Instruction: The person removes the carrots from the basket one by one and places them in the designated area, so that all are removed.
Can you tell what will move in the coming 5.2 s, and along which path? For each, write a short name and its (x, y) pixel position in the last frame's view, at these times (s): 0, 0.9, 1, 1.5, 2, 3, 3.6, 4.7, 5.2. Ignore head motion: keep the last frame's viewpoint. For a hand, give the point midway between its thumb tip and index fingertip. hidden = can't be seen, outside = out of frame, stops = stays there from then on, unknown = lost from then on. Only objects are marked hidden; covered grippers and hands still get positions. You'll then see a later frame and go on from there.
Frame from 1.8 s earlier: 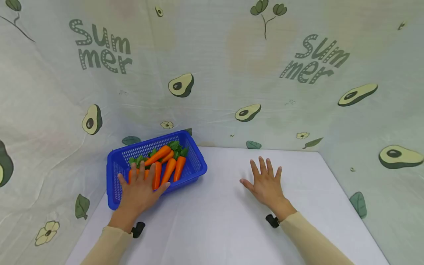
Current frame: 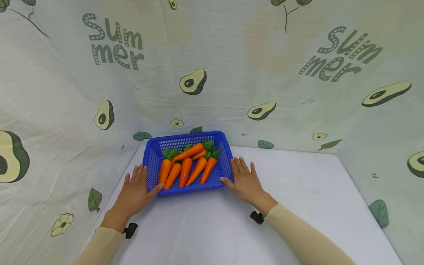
blue plastic basket: (188, 162) (227, 170) stops
orange carrot with green leaves: (191, 152) (191, 152) (191, 152) (191, 152) (191, 152) (227, 160) (226, 160) (244, 153) (248, 156)
left hand: (151, 178) (189, 180) stops

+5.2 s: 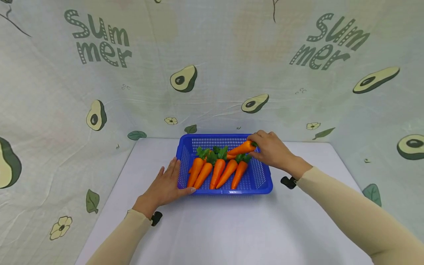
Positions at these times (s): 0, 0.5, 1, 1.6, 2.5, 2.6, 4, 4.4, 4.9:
orange carrot with green leaves: (243, 149) (254, 145) (265, 143) (278, 142) (290, 161) (289, 162) (277, 169) stops
right hand: (251, 148) (260, 148) (266, 144) (282, 139) (294, 152) (292, 153) (277, 161) stops

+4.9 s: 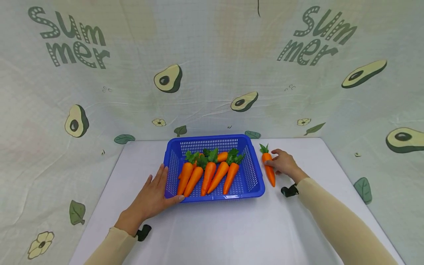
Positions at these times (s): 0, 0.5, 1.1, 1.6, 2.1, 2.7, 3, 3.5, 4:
orange carrot with green leaves: (269, 167) (258, 165) stops
orange carrot with green leaves: (209, 176) (209, 176) (209, 176) (204, 176) (199, 176) stops
right hand: (272, 159) (266, 139) (215, 160) (210, 167) (203, 168) (206, 164) (209, 166) (201, 168) (199, 168)

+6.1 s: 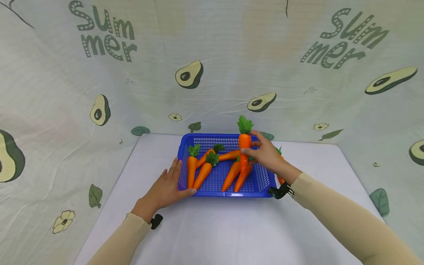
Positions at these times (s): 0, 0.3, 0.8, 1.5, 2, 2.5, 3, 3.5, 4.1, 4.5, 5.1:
orange carrot with green leaves: (244, 149) (256, 148) (278, 147) (298, 155) (299, 164) (296, 168) (294, 169) stops
right hand: (246, 141) (255, 139) (278, 138) (300, 147) (301, 158) (298, 163) (296, 164) stops

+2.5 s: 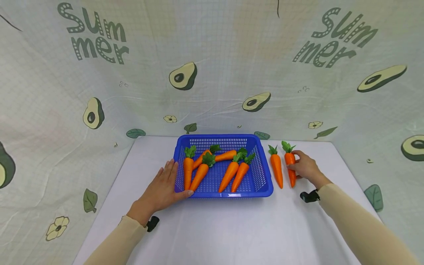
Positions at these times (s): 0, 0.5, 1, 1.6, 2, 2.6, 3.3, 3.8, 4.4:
right hand: (294, 161) (292, 162) (292, 163) (293, 164) (292, 163) (291, 164) (295, 162) (285, 145) (238, 153)

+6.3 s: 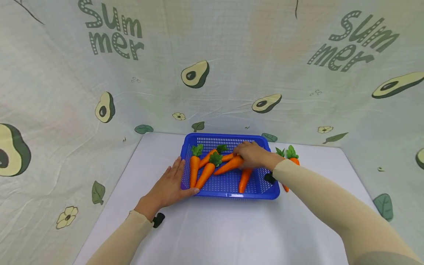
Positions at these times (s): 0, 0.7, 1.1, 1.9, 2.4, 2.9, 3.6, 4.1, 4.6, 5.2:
orange carrot with green leaves: (230, 165) (236, 157) (241, 155) (248, 155) (249, 153) (252, 152) (253, 152) (255, 153) (261, 151) (282, 149)
right hand: (237, 164) (244, 157) (246, 158) (251, 156) (249, 149) (252, 144) (253, 144) (257, 144) (262, 143) (285, 140)

